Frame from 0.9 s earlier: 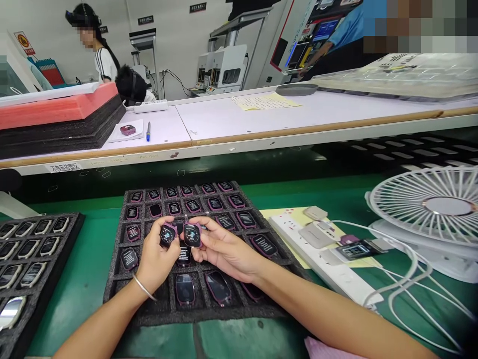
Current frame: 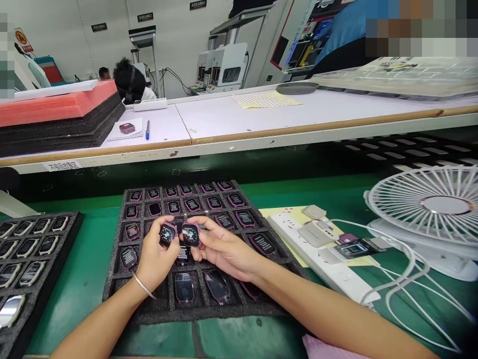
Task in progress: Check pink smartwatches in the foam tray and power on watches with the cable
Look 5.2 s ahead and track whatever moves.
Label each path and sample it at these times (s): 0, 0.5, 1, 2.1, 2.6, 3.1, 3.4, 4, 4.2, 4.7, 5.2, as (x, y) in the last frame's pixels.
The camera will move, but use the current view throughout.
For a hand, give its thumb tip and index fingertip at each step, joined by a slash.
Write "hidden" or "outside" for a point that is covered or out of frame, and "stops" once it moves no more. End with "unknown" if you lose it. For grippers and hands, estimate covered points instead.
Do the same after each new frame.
pink smartwatch: (168, 234) (168, 233) (171, 227) (177, 234) stops
pink smartwatch: (190, 234) (190, 233) (196, 229) (199, 231) stops
left hand: (175, 237)/(174, 220) (175, 237)/(173, 220) (176, 226)/(171, 211) (179, 236)/(177, 223) (183, 234)/(178, 224) (184, 238)/(179, 225) (178, 235)/(180, 227) (180, 237)/(180, 227) (178, 236)/(180, 227) (181, 235)/(179, 227) (184, 237)/(179, 227)
right hand: (200, 236)/(190, 223) (199, 235)/(188, 223) (200, 223)/(191, 217) (196, 233)/(191, 221) (196, 238)/(192, 221) (196, 237)/(192, 221) stops

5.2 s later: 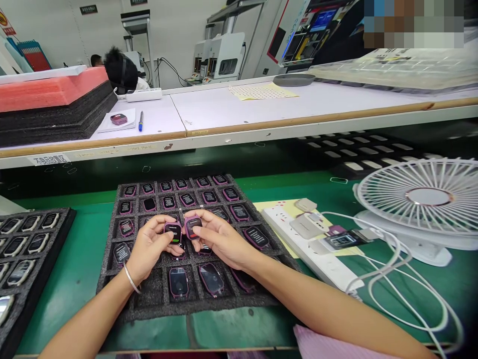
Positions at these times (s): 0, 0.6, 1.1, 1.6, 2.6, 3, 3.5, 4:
pink smartwatch: (173, 233) (167, 226) hidden (148, 273) (150, 188) (161, 188) stops
pink smartwatch: (193, 227) (191, 223) outside (214, 271) (203, 187) (198, 189) (192, 194) (194, 191)
left hand: (178, 232)/(173, 222) (181, 247)/(174, 212) unknown
right hand: (191, 229)/(185, 218) (191, 233)/(184, 211) outside/(178, 343) unknown

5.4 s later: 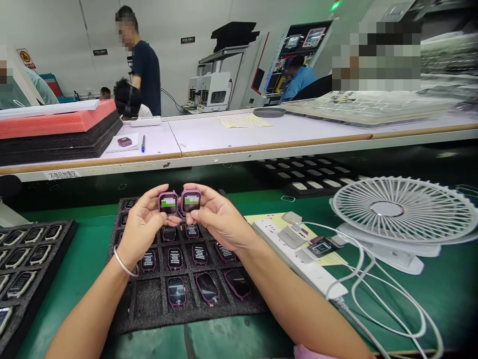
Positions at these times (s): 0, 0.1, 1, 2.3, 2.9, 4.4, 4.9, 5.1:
pink smartwatch: (168, 202) (170, 204) (167, 205) (142, 135) (147, 182) (126, 199) (116, 225) (113, 233)
pink smartwatch: (191, 201) (193, 202) (191, 203) (177, 126) (174, 181) (196, 193) (176, 221) (169, 230)
left hand: (170, 212)/(168, 187) (170, 210)/(169, 188) (165, 208)/(168, 186) (160, 150)/(144, 105) (158, 190)/(150, 166) (116, 210)/(114, 179) unknown
right hand: (189, 213)/(185, 187) (188, 210)/(185, 189) (191, 196)/(184, 186) (179, 147)/(171, 105) (177, 186)/(167, 166) (216, 185)/(195, 174) unknown

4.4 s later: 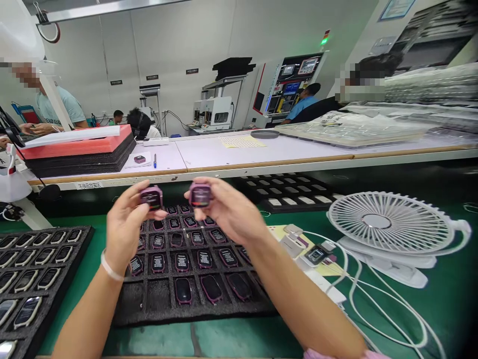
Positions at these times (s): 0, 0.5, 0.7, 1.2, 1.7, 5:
pink smartwatch: (152, 198) (141, 220) (137, 226) (147, 244) (143, 265) (148, 267)
pink smartwatch: (200, 195) (186, 218) (182, 226) (172, 242) (170, 256) hidden

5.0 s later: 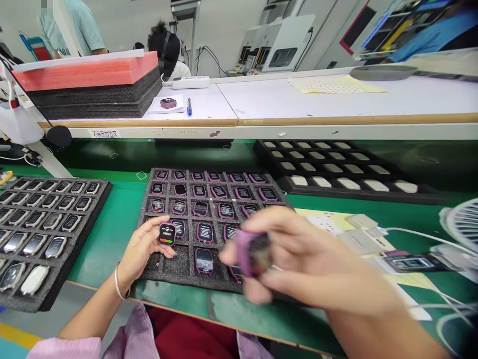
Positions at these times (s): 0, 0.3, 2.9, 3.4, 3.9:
pink smartwatch: (167, 233) (167, 237) (125, 264) stops
pink smartwatch: hidden (197, 233) (157, 263) stops
black foam tray of pink watches: (217, 221) (217, 221) (192, 226) (193, 223) (194, 221)
left hand: (163, 228)/(169, 219) (165, 231)/(169, 222) (92, 232)/(120, 222) (101, 226)/(120, 212) (100, 225)/(118, 211)

